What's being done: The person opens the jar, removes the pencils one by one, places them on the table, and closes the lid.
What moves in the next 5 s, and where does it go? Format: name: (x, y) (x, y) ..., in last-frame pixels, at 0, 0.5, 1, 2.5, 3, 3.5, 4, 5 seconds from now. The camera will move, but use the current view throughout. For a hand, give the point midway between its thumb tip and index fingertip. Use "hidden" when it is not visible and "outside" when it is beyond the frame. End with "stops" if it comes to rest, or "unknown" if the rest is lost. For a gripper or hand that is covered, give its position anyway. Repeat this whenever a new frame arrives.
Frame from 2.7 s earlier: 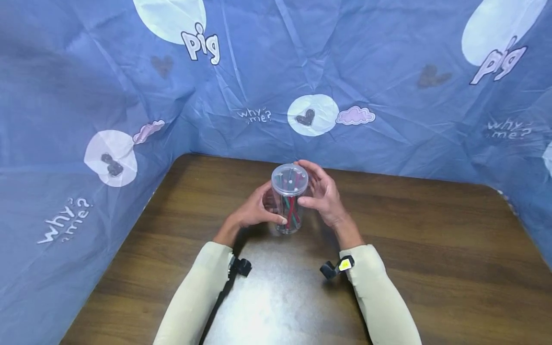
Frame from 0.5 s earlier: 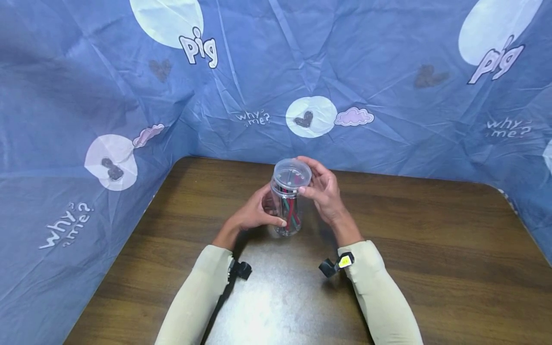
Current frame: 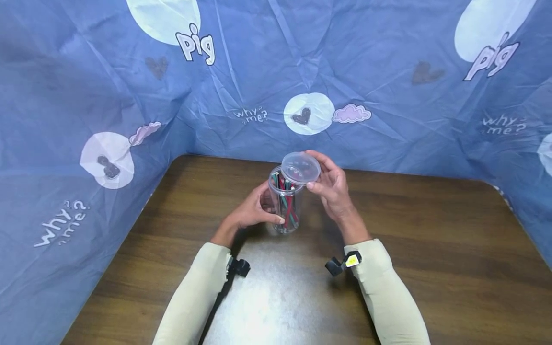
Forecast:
clear round plastic jar lid: (300, 168) (317, 174) (320, 211) (300, 292) (300, 296) stops
right hand: (303, 169) (319, 176) (321, 208) (301, 281) (300, 287) (300, 291) (302, 284) (309, 242)

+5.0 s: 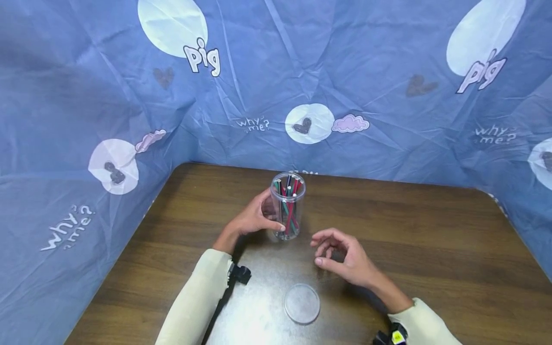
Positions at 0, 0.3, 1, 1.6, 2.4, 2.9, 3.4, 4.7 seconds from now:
right hand: (310, 247) (312, 226) (308, 207) (298, 195) (290, 187) (284, 189) (287, 192) (285, 175)

